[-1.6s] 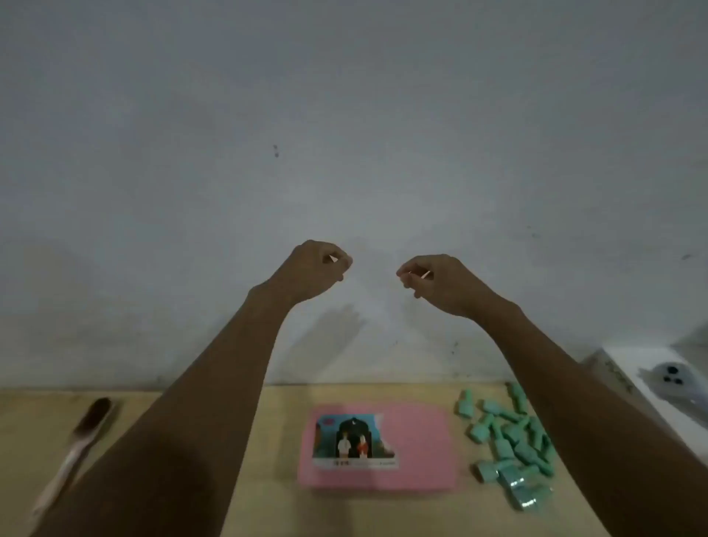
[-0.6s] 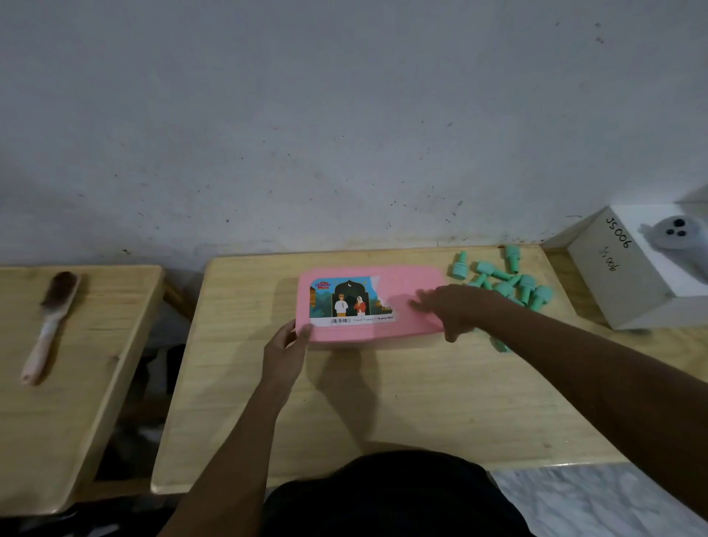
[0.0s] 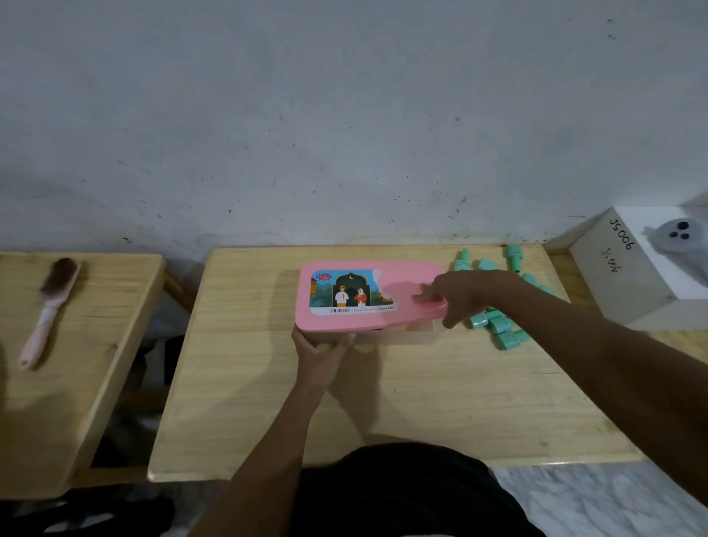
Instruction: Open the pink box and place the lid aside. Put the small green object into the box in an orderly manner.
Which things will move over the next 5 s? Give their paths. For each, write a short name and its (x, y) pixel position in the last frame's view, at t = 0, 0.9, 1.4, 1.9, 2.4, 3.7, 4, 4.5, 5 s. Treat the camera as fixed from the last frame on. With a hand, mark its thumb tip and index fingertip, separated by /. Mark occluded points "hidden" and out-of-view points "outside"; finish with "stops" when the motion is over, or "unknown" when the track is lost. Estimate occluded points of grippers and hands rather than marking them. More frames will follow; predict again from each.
pink lid with picture label: (372, 296) (288, 272) (251, 324) (254, 332) stops
small green bottle: (478, 320) (478, 320) (478, 320) (478, 320) (478, 320) (406, 271) (387, 274) (407, 283) (409, 280)
small green bottle: (501, 324) (501, 324) (501, 324) (501, 324) (501, 324) (457, 282) (425, 281) stops
left hand: (355, 336)/(310, 319) (282, 271)/(286, 267) (221, 316)/(213, 319) (303, 312)/(309, 320) (449, 291)/(451, 290) (414, 270)/(410, 268) (394, 273)/(387, 272) (411, 283)/(410, 281) (412, 282)/(407, 275)
right hand: (442, 322)/(411, 291) (296, 319)/(281, 297) (371, 312)/(371, 301) (365, 319)/(362, 319) (522, 338)/(523, 335) (476, 271)/(479, 263) (431, 275)/(432, 271) (434, 281)/(438, 276) (437, 279)/(442, 272)

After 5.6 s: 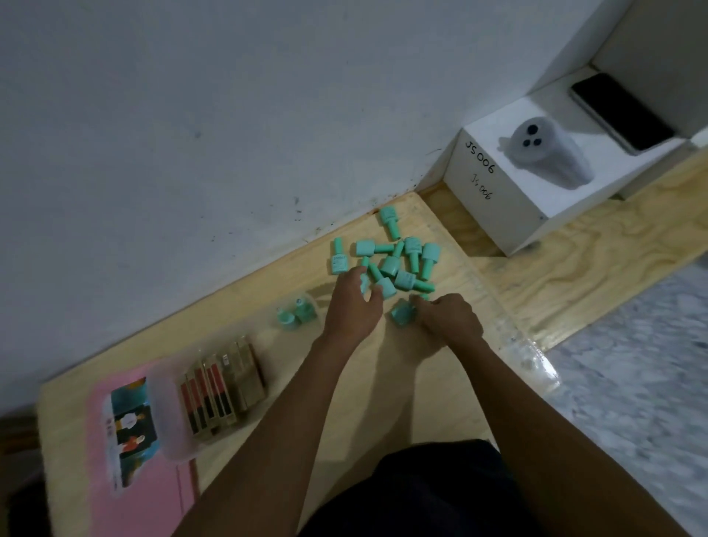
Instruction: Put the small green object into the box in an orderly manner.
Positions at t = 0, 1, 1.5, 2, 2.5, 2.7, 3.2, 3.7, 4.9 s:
small green bottle: (364, 278) (323, 283) (274, 327) (286, 328) stops
small green bottle: (405, 311) (379, 294) (308, 315) stops
small green bottle: (338, 258) (338, 258) (338, 258) (338, 258) (338, 258) (338, 258) (338, 258) (338, 246) (262, 312)
small green bottle: (412, 282) (412, 282) (412, 282) (412, 282) (412, 282) (412, 282) (412, 282) (409, 283) (314, 318)
left hand: (380, 283)/(367, 266) (322, 268)/(330, 273) (266, 330)/(269, 336) (285, 331)/(285, 323) (291, 332)/(291, 320) (288, 330)/(285, 319) (355, 301)/(356, 296) (343, 247)/(323, 245) (268, 305)/(263, 311)
right hand: (410, 294)/(429, 315) (392, 279)/(397, 275) (304, 319)/(316, 308) (306, 323)/(315, 313) (310, 321)/(318, 311) (307, 322)/(316, 309) (429, 285)/(433, 278) (418, 286)/(419, 279) (319, 313)/(316, 296)

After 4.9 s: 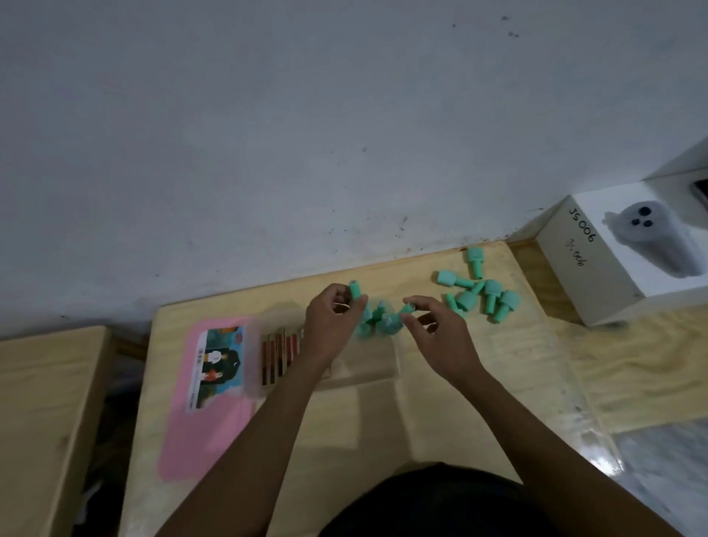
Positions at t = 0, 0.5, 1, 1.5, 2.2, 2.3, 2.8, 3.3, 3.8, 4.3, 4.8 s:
small green bottle: (357, 299) (353, 340) (362, 333) (363, 333) stops
small green bottle: (396, 319) (382, 334) stops
small green bottle: (454, 304) (454, 304) (454, 304) (454, 304) (454, 304) (454, 304) (451, 309) (436, 313) (382, 337) (353, 352) (366, 347)
small green bottle: (507, 304) (507, 304) (507, 304) (507, 304) (507, 304) (507, 304) (507, 303) (520, 304) (460, 320) (391, 346) (382, 340)
left hand: (364, 294)/(358, 299) (359, 337)/(353, 338) (366, 339)/(363, 337) (370, 341)/(366, 334) (443, 323)/(441, 318) (460, 314)/(452, 305) (462, 315)/(447, 315) (443, 295)/(444, 306) (380, 304)/(391, 327) (345, 329)/(354, 335) (367, 348)/(370, 344)
right hand: (403, 315)/(403, 300) (391, 339)/(389, 325) (393, 333)/(393, 321) (392, 337)/(395, 321) (516, 331)/(516, 328) (511, 324)/(513, 318) (491, 308)/(514, 297) (539, 310)/(529, 312) (487, 312)/(472, 326) (394, 332)/(398, 336) (388, 348)/(393, 337)

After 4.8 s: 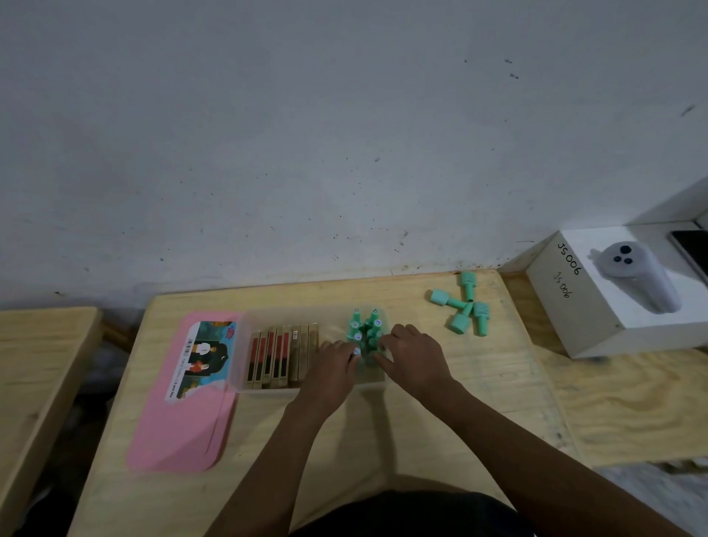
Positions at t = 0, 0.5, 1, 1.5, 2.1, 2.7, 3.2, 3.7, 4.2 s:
small green bottle: (461, 319) (461, 319) (461, 319) (461, 319) (463, 312) (407, 307) (352, 337) (352, 357) (357, 362)
small green bottle: (481, 316) (481, 316) (481, 316) (481, 316) (483, 319) (461, 324) (388, 351) (375, 360) (374, 360)
left hand: (357, 352)/(360, 349) (358, 349)/(362, 342) (373, 343)/(371, 331) (470, 326)/(458, 308) (461, 319)/(455, 309) (419, 291)/(426, 300) (357, 324)/(359, 325) (358, 357)/(357, 357) (359, 373)/(366, 372)
right hand: (377, 354)/(384, 345) (380, 345)/(380, 336) (403, 338)/(402, 327) (500, 346)/(496, 345) (483, 322)/(488, 332) (473, 319)/(470, 312) (390, 352)/(393, 340) (384, 353)/(381, 349) (384, 354)/(383, 346)

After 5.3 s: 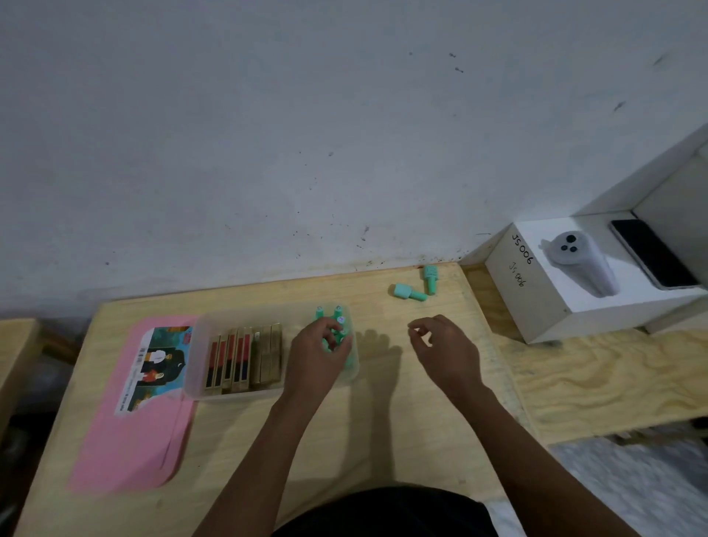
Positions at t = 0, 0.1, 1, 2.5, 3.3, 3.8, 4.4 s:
small green bottle: (408, 292) (408, 292) (415, 284) (313, 366) (319, 370) (313, 376) (313, 376)
small green bottle: (430, 277) (430, 277) (431, 277) (338, 363) (338, 368) (331, 370) hidden
left hand: (351, 335)/(344, 330) (372, 322)/(367, 318) (409, 290)/(409, 284) (313, 357)/(313, 352) (326, 372)/(330, 370) (314, 385)/(312, 378) (266, 354)/(267, 348)
right hand: (411, 330)/(408, 326) (436, 323)/(432, 320) (432, 279)/(435, 288) (342, 362)/(337, 349) (355, 356)/(349, 355) (323, 357)/(321, 350) (307, 347)/(305, 340)

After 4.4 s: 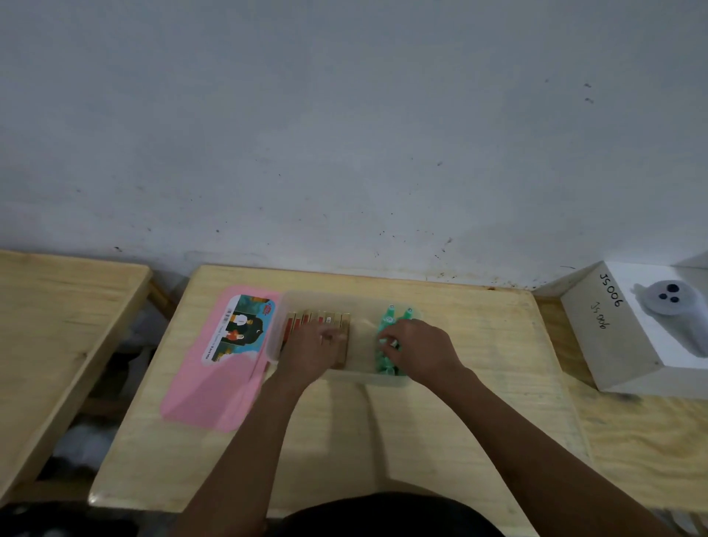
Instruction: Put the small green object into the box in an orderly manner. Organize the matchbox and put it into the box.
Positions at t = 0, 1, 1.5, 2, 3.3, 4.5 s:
slim gold carton (matchbox): (343, 341) (343, 341) (335, 329) (340, 328) (323, 335) (338, 336)
left hand: (342, 337)/(341, 332) (273, 335)/(278, 350) (268, 328)/(275, 337) (272, 334)/(280, 346) (271, 335)/(275, 348) (272, 337)/(276, 352)
right hand: (381, 339)/(378, 332) (286, 337)/(292, 346) (333, 339)/(344, 326) (335, 326)/(335, 345) (320, 313)/(308, 336) (331, 346)/(349, 332)

